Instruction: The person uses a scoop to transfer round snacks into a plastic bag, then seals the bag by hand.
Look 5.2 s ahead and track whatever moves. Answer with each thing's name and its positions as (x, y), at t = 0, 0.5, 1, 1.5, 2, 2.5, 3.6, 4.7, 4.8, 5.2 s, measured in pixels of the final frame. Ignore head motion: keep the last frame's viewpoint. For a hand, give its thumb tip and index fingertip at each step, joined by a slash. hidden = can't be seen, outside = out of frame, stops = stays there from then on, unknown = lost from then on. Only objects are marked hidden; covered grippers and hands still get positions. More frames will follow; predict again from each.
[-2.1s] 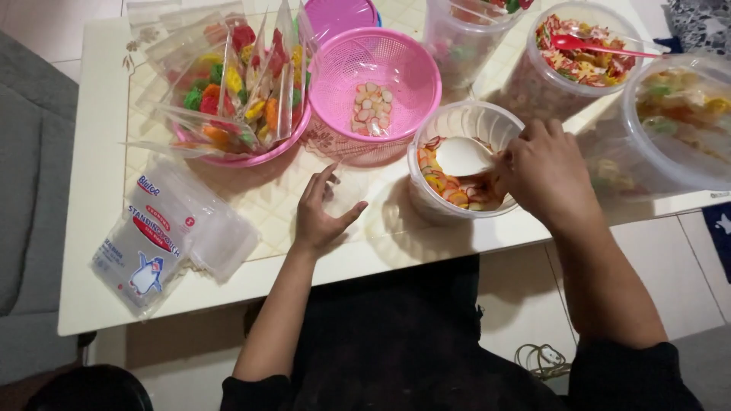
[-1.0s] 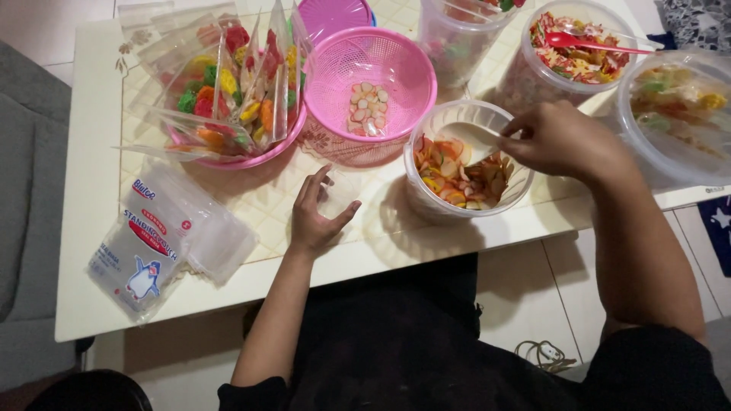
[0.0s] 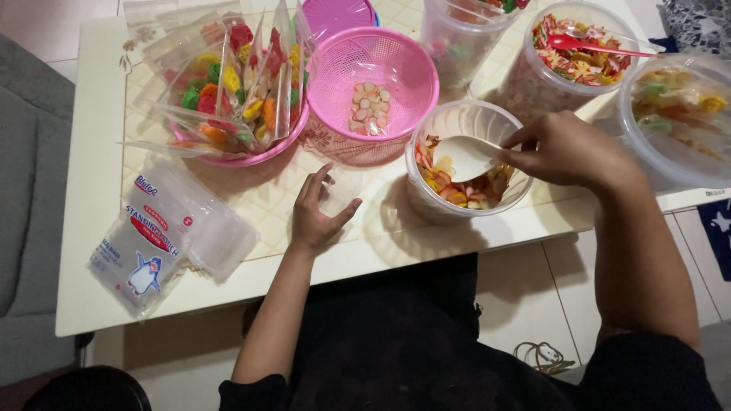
white plastic scoop: (484, 155) (479, 153) (481, 130) (430, 136) (478, 159) (476, 153) (417, 159) (479, 156) (477, 156) (437, 144)
left hand: (357, 202)/(332, 165) (356, 201)/(331, 165) (357, 201)/(329, 164) (376, 207)/(331, 156) (354, 204)/(322, 164) (354, 201)/(321, 163) (385, 211)/(340, 153) (359, 203)/(320, 156) (357, 203)/(316, 156) (377, 209)/(337, 156)
right hand: (500, 157)/(503, 154) (498, 154)/(502, 153) (496, 139)/(500, 133) (456, 148)/(451, 136) (493, 161)/(498, 164) (488, 155)/(491, 157) (439, 170)/(437, 158) (497, 155)/(501, 157) (495, 157)/(499, 158) (455, 150)/(460, 137)

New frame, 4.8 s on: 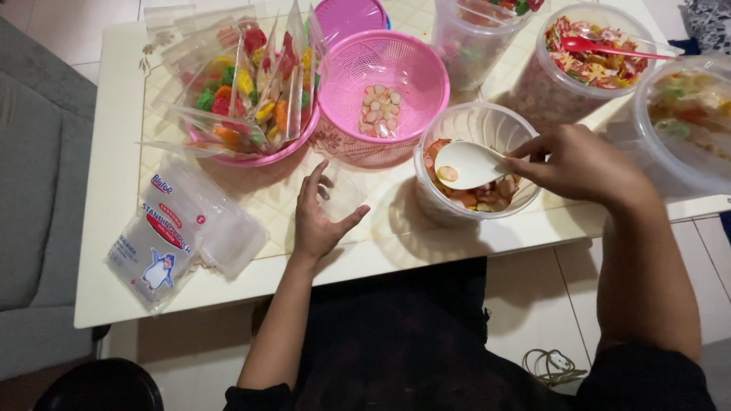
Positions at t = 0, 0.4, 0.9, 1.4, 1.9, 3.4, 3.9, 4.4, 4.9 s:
white plastic scoop: (487, 163) (445, 151) (498, 137) (489, 158) (483, 160) (484, 145) (488, 149) (480, 134) (488, 125)
left hand: (365, 209)/(324, 162) (385, 215)/(345, 162) (364, 204)/(334, 163) (364, 205)/(331, 161) (364, 207)/(333, 163) (353, 201)/(324, 158) (359, 200)/(328, 154) (381, 214)/(343, 159) (375, 211)/(335, 161)
right hand: (504, 164)/(508, 165) (463, 158)/(468, 144) (510, 142)/(513, 139) (503, 159)/(512, 163) (493, 161)/(507, 167) (496, 148)/(497, 145) (507, 154)/(508, 156) (501, 145)/(507, 148) (505, 133)/(509, 129)

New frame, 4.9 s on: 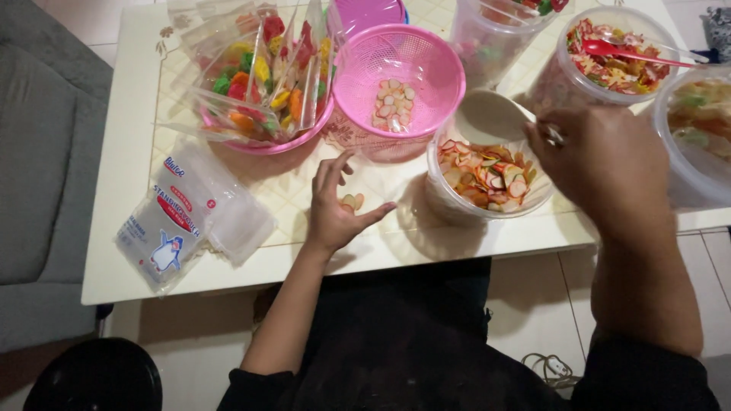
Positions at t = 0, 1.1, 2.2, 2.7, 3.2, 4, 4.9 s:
white plastic scoop: (514, 123) (499, 137) (494, 158) (497, 158) (498, 139) (495, 154) (497, 134)
right hand: (531, 132)/(535, 128) (516, 147)/(521, 152) (504, 157)/(509, 159) (509, 160)/(515, 165) (512, 150)/(519, 153) (507, 159)/(508, 156) (513, 147)/(516, 152)

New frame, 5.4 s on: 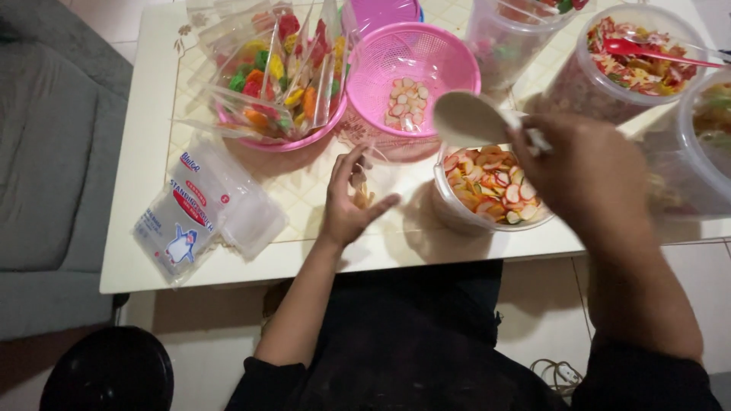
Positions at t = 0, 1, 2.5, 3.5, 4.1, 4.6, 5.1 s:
white plastic scoop: (493, 124) (520, 144) stops
clear plastic pouch: (368, 183) (350, 193) (371, 190) stops
left hand: (397, 196)/(367, 143) (293, 155)/(362, 141) (378, 187)/(381, 180) (369, 182)/(366, 192) (377, 188)/(370, 188) stops
right hand: (509, 135)/(520, 131) (467, 195)/(477, 175) (375, 208)/(379, 193) (374, 202)/(382, 200) (375, 198)/(387, 200) (371, 184)/(383, 203) (373, 199)/(378, 200)

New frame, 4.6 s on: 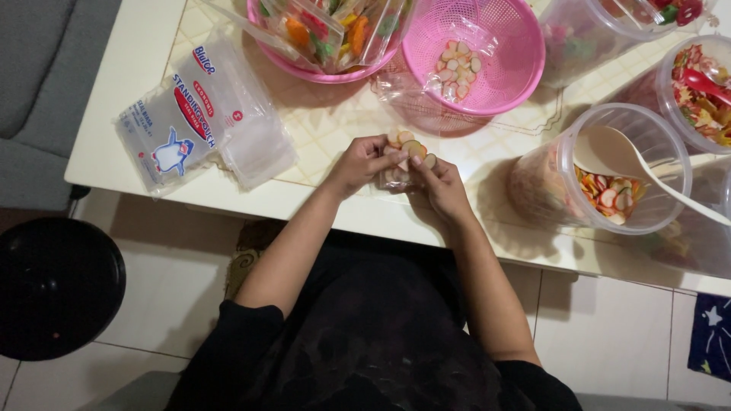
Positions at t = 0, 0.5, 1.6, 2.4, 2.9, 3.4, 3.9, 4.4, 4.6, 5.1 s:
clear plastic pouch: (403, 155) (402, 156) (399, 158) (397, 156) (393, 155) (392, 152) (390, 154) (395, 150) (393, 169) (399, 165)
left hand: (415, 156)/(404, 157) (412, 157)/(405, 158) (410, 156)/(394, 152) (407, 148)/(396, 153) (399, 139)/(408, 141) (392, 141)/(404, 134) (386, 135)/(403, 127) (386, 124)/(392, 114) (433, 152)/(379, 95) (428, 187)/(404, 121)
right hand: (406, 154)/(412, 177) (401, 170)/(404, 173) (402, 171)/(409, 180) (405, 164)/(414, 185) (401, 170)/(404, 166) (415, 157)/(411, 153) (404, 162)/(404, 156) (413, 159)/(415, 146) (390, 182)/(393, 168) (624, 182)/(617, 180)

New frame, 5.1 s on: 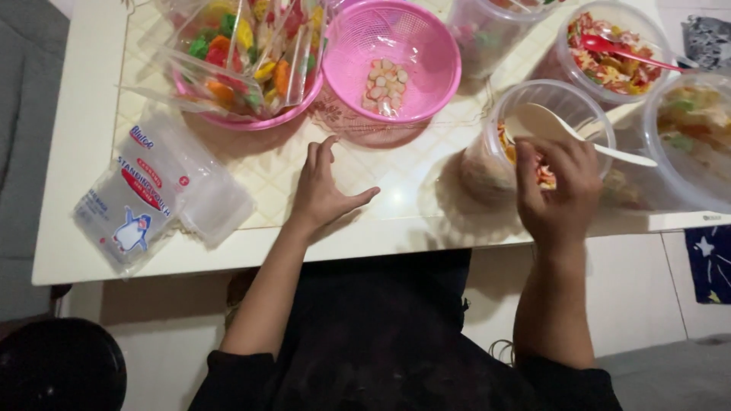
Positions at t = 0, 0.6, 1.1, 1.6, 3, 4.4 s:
white plastic scoop: (565, 134) (565, 134) (537, 141) (500, 155) (502, 123) (491, 135)
left hand: (376, 193)/(338, 139) (380, 201)/(344, 132) (376, 200)/(348, 132) (378, 201)/(348, 131) (382, 201)/(354, 128) (376, 187)/(341, 121)
right hand: (524, 144)/(519, 144) (469, 175)/(480, 161) (570, 150)/(558, 156) (521, 148)/(528, 158) (524, 130)/(526, 134) (511, 135)/(508, 144)

